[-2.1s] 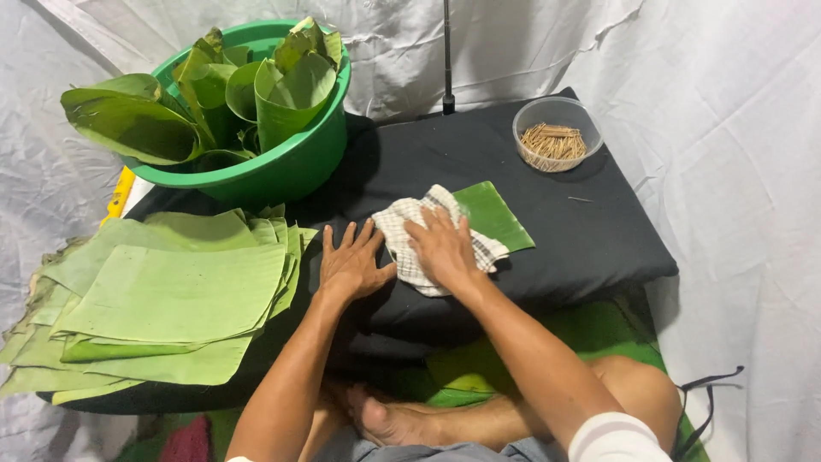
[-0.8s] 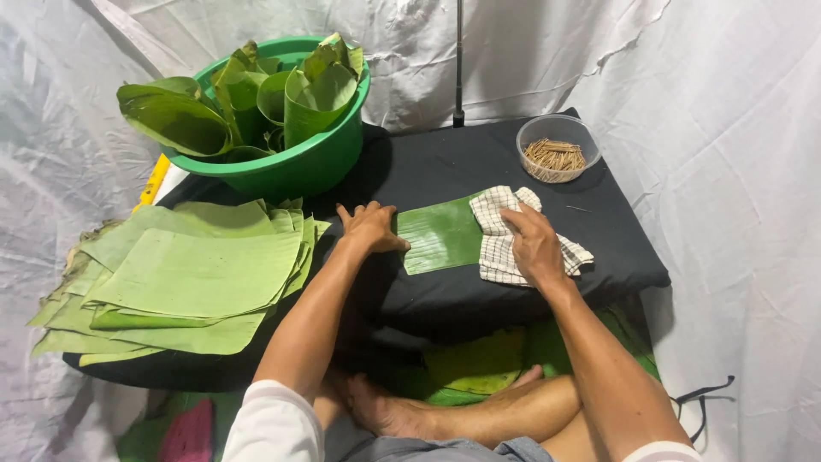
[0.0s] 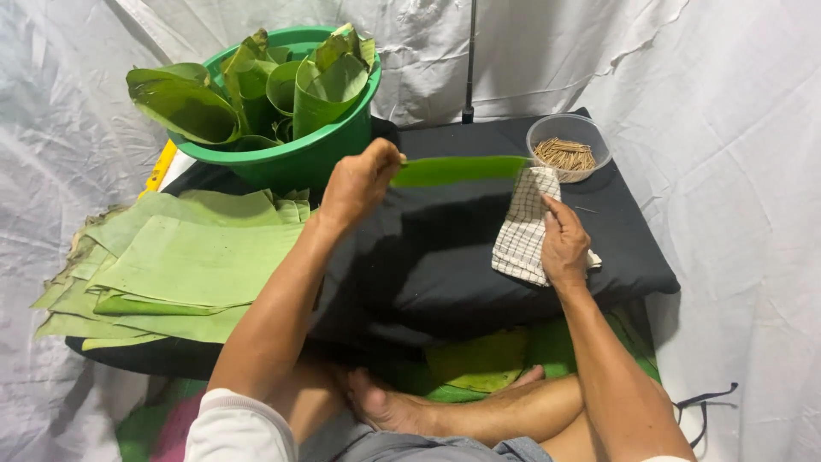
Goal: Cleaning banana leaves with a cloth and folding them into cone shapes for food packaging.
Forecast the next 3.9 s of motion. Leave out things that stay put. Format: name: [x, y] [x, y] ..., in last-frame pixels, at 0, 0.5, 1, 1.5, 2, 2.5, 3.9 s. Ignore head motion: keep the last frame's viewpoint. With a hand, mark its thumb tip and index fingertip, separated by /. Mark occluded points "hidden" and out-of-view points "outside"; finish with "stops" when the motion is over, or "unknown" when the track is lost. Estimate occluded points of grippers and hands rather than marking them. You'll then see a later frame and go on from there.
checkered white cloth: [531, 231] [497, 217] [497, 222] [558, 234] stops
banana leaf piece: [462, 171] [451, 220] [441, 223] [451, 204] [466, 241] [460, 248] [459, 253]
left hand: [397, 169]/[399, 159] [415, 252]/[416, 255] [411, 254]/[412, 258] [391, 233]/[395, 226] [410, 286]/[413, 267] [446, 236]/[448, 228] [453, 230]/[460, 222]
right hand: [550, 214]/[542, 197] [518, 207]/[506, 191] [479, 215]/[477, 202] [548, 222]/[542, 210] [515, 228]/[526, 213] [506, 254]/[489, 221] [493, 256]/[496, 257]

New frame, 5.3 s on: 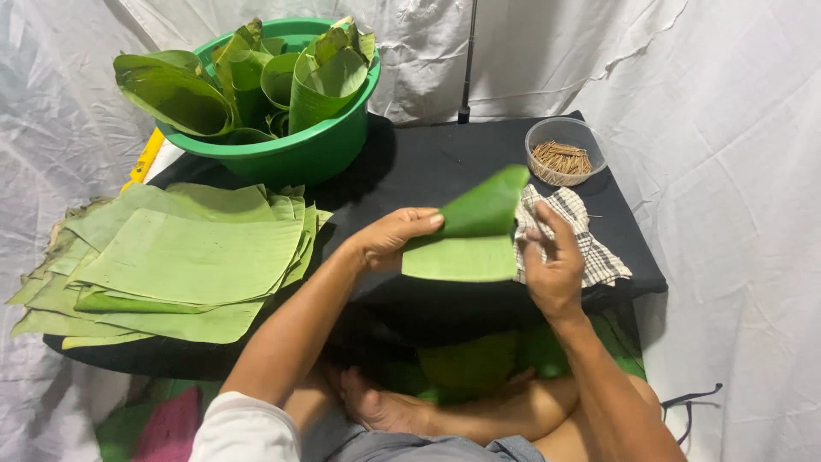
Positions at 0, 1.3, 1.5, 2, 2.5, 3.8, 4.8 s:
banana leaf piece: [468, 234] [474, 253] [471, 254] [451, 249] [448, 244] [526, 192] [517, 204]
left hand: [439, 221]/[454, 217] [469, 254]/[467, 197] [481, 290]/[482, 207] [443, 250]/[424, 185] [443, 247]/[424, 192] [527, 194]/[509, 147] [517, 207]/[502, 167]
right hand: [527, 243]/[537, 206] [483, 249]/[476, 232] [483, 248]/[481, 236] [491, 255]/[475, 247] [487, 262]/[487, 246] [584, 213]/[587, 216] [595, 232]/[595, 223]

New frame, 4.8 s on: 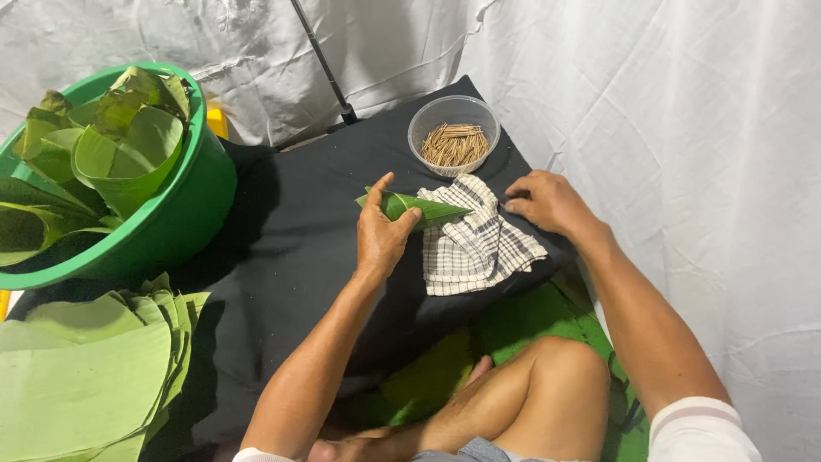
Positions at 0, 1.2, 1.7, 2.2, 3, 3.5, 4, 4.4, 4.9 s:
banana leaf piece: [418, 209] [422, 211] [423, 218] [389, 233] [329, 272] [332, 274] [333, 274] [332, 279] [346, 273]
toothpick: hidden [506, 210] [522, 192] [402, 257] [324, 298] [326, 302] [331, 302] stops
left hand: [419, 214]/[390, 173] [421, 220]/[396, 181] [419, 222]/[395, 186] [396, 242]/[350, 201] [345, 284]/[295, 251] [348, 285]/[298, 254] [351, 287]/[317, 264] [354, 291]/[309, 265] [339, 278]/[303, 256]
right hand: [512, 207]/[510, 197] [514, 215]/[516, 210] [531, 199]/[531, 197] [427, 263]/[416, 250] [367, 293]/[356, 281] [367, 297]/[358, 287] [373, 296]/[365, 287] [366, 295]/[362, 286] [365, 291]/[363, 285]

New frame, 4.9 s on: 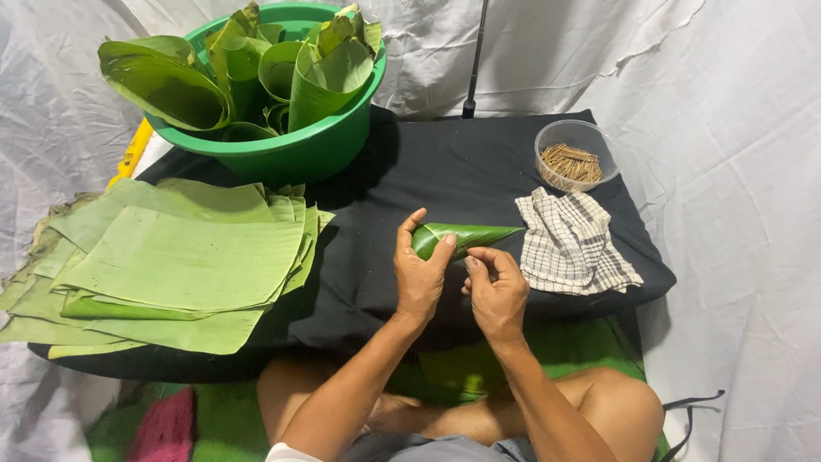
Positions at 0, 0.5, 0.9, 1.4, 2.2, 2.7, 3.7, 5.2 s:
banana leaf piece: [459, 237] [463, 239] [468, 239] [468, 239] [450, 242] [468, 214] [480, 252] [434, 251]
toothpick: [464, 253] [467, 253] [470, 253] [469, 253] [476, 237] [480, 227] hidden hidden
left hand: [454, 238]/[423, 211] [459, 244]/[429, 217] [463, 243]/[434, 216] [461, 237]/[434, 212] [462, 247]/[446, 188] [464, 253]/[419, 206] [468, 270]/[463, 235] [434, 265]/[428, 227]
right hand: [472, 258]/[470, 253] [472, 256]/[471, 252] [476, 258]/[475, 253] [476, 257]/[474, 253] [481, 261]/[488, 234] [494, 256]/[498, 239] [480, 272]/[478, 258] [445, 280]/[456, 249]

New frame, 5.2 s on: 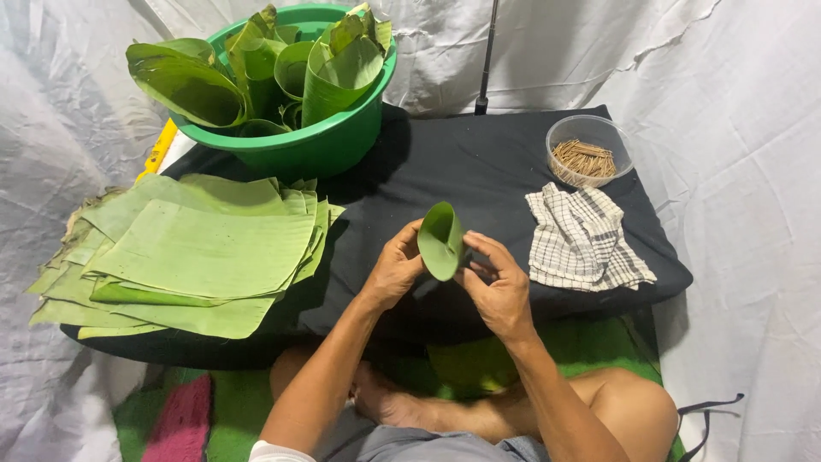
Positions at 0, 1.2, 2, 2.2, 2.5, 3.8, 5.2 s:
banana leaf piece: [443, 243] [422, 207] outside [231, 21] [267, 77] [265, 87] [265, 87]
banana leaf piece: [205, 249] [205, 249] [205, 249] [205, 249] [205, 249] [205, 249] [218, 211]
left hand: [442, 256]/[437, 219] [422, 245]/[403, 191] [263, 51]/outside [271, 71]/[229, 5] [289, 120]/[283, 90] [231, 200]/[228, 179] [134, 199]/[127, 194]
right hand: [452, 270]/[464, 239] [433, 246]/[437, 216] [283, 57]/[276, 14] [297, 69]/[291, 35] [318, 105]/[315, 64] [420, 233]/[418, 220] [323, 185]/[323, 179]

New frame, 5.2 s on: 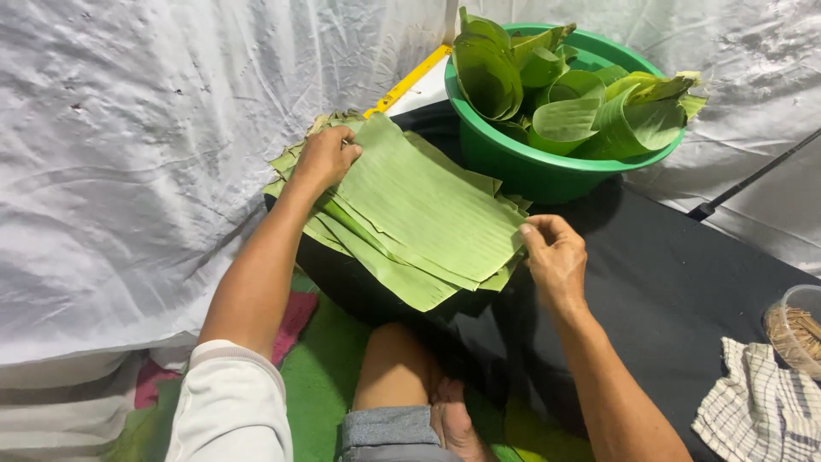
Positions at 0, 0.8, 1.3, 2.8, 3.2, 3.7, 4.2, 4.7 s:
checkered white cloth: [762, 408] [762, 408] [762, 408] [636, 327] [615, 339] [727, 400] [742, 408] [596, 341]
banana leaf piece: [430, 205] [514, 245] [655, 349] [682, 376] [721, 379] [671, 367] [664, 366] [719, 378]
left hand: [359, 151]/[355, 143] [413, 180]/[406, 166] [548, 284]/[565, 242] [556, 317]/[557, 293] [559, 322]/[562, 296] stops
right hand: [525, 229]/[526, 223] [597, 260]/[607, 253] [717, 358]/[735, 352] [657, 332]/[672, 319] [582, 315]/[595, 298] [685, 365]/[706, 349] [729, 379]/[730, 361] [587, 317]/[586, 296]

